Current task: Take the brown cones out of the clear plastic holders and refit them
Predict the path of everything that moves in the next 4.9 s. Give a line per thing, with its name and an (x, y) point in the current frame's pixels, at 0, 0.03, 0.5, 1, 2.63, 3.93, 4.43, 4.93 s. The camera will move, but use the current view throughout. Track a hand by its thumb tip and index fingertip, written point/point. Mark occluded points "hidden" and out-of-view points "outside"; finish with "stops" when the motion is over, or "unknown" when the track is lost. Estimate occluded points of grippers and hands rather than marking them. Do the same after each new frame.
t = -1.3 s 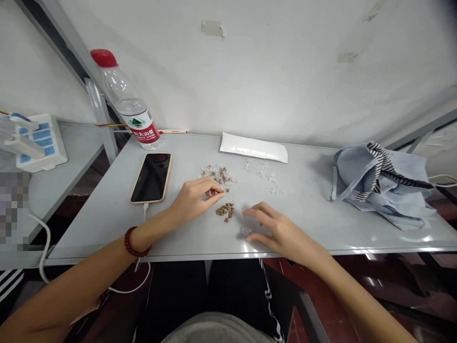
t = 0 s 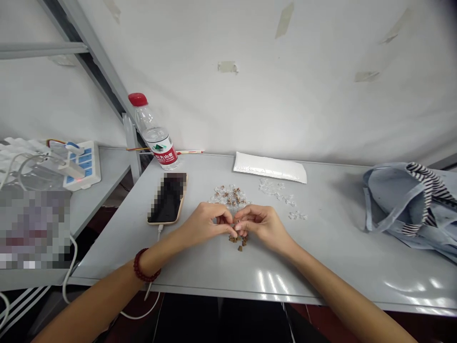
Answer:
clear plastic holder: hidden hidden hidden hidden (263, 250) (238, 213) (235, 210) (237, 209)
small brown cone: hidden hidden hidden hidden (234, 239) (232, 217) (235, 208) (236, 208)
left hand: (237, 233)/(232, 229) (238, 232)/(233, 227) (239, 229)/(240, 218) (228, 206)/(229, 192) (234, 243)/(233, 240) (230, 220)/(232, 221) (233, 210)/(234, 208) (234, 207)/(236, 206)
right hand: (234, 227)/(235, 223) (234, 225)/(236, 222) (238, 222)/(236, 201) (297, 195)/(294, 187) (288, 260)/(278, 236) (243, 213)/(239, 211) (234, 218)/(232, 216) (235, 215)/(243, 207)

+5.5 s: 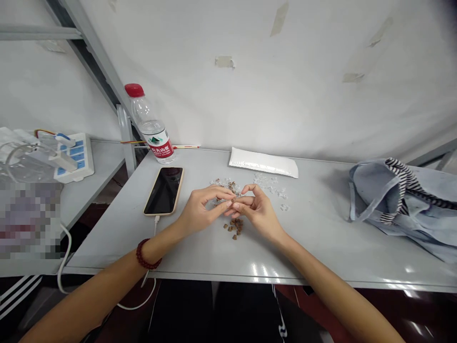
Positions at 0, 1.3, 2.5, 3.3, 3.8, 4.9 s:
clear plastic holder: hidden (282, 200) (237, 205) (222, 196) hidden hidden
left hand: (231, 203)/(234, 202) (224, 219)/(225, 216) (233, 211)/(241, 207) (227, 201)/(228, 193) (223, 207)/(228, 207) (230, 231)/(225, 228)
right hand: (233, 203)/(243, 196) (286, 208)/(283, 202) (236, 210)/(231, 208) (275, 177)/(272, 180) (269, 187)/(268, 182) (280, 205)/(274, 189)

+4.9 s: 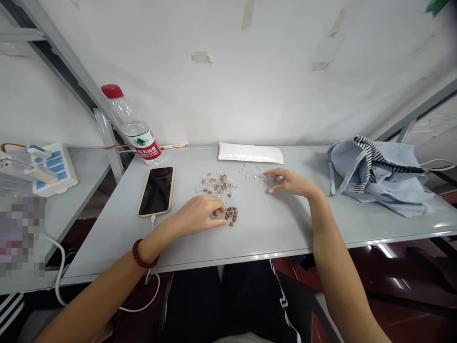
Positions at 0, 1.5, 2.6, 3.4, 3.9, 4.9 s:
clear plastic holder: (267, 180) (228, 196) (231, 201) hidden hidden hidden
clear plastic holder: hidden hidden hidden (251, 181) (249, 186) (229, 192)
left hand: (226, 220)/(221, 217) (225, 202)/(227, 204) (232, 210)/(225, 208) (221, 199)/(227, 199) (229, 210)/(228, 210) (226, 195)/(229, 194)
right hand: (269, 190)/(263, 177) (230, 191)/(230, 190) (229, 204)/(236, 198) (253, 183)/(251, 182) (252, 188)/(246, 187) (231, 197)/(226, 187)

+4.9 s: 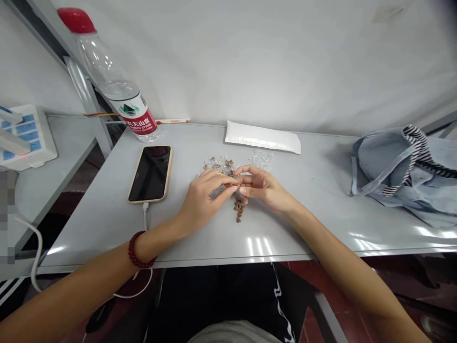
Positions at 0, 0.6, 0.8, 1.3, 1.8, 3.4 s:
clear plastic holder: (238, 184) (242, 178) (247, 177) (244, 183) (237, 188) (241, 184)
left hand: (234, 187)/(237, 186) (230, 188)/(236, 185) (234, 191)/(240, 190) (240, 193)/(245, 194) (241, 191)/(233, 197) (237, 190)/(245, 181)
right hand: (240, 191)/(235, 177) (244, 179)/(244, 173) (247, 176)/(247, 170) (245, 180)/(248, 179) (237, 184)/(242, 186) (237, 185)/(248, 184)

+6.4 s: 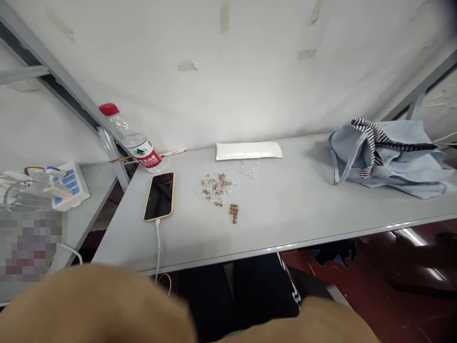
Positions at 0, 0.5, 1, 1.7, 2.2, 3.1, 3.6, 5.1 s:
clear plastic holder: hidden hidden hidden hidden (253, 176) (233, 184) (234, 185) (231, 189)

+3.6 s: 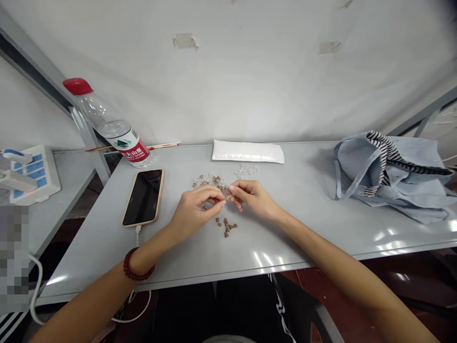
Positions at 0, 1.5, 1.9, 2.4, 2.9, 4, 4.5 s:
clear plastic holder: (228, 195) (225, 199) (209, 186) hidden hidden hidden hidden
small brown cone: (225, 199) (225, 200) (209, 186) hidden hidden hidden hidden
clear plastic holder: hidden hidden hidden (248, 194) (229, 198) (225, 199) (214, 189)
small brown cone: hidden hidden hidden (219, 219) (225, 206) (225, 200) (214, 189)
left hand: (224, 202)/(225, 204) (226, 209)/(224, 205) (212, 190)/(211, 181) (218, 221)/(222, 223) (223, 207)/(223, 210) (224, 201)/(219, 205) (210, 194)/(216, 193)
right hand: (229, 189)/(231, 202) (226, 194)/(218, 185) (243, 184)/(238, 174) (254, 197)/(250, 198) (238, 201)/(227, 200) (229, 200)/(215, 192) (246, 182)/(238, 176)

